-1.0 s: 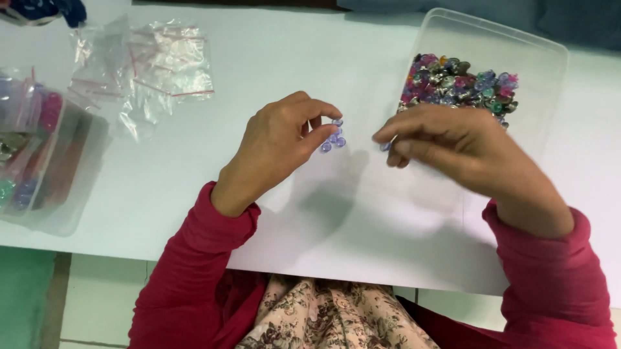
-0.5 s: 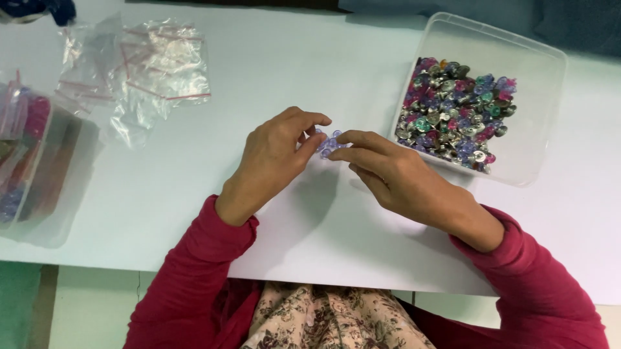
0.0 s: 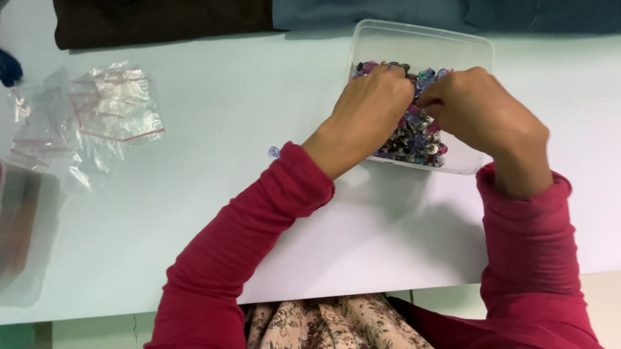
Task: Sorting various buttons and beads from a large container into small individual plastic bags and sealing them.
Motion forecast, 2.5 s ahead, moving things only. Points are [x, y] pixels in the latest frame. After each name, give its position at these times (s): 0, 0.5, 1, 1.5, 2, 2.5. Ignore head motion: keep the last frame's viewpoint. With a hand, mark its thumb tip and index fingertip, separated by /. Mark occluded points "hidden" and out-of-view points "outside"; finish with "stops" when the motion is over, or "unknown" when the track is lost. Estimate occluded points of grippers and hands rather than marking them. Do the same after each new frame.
translucent lavender button: hidden hidden hidden hidden [404, 77] [264, 169]
translucent lavender button: hidden hidden hidden hidden [415, 80] [276, 186]
left hand: [380, 105]/[389, 109] [364, 99]/[379, 105] [367, 98]/[383, 100] [386, 93]/[387, 107] [403, 83]/[410, 70] [256, 175]/[259, 164]
right hand: [436, 108]/[424, 122] [431, 116]/[441, 121] [438, 111]/[429, 118] [420, 107]/[427, 117] [411, 89]/[432, 98] [279, 195]/[272, 181]

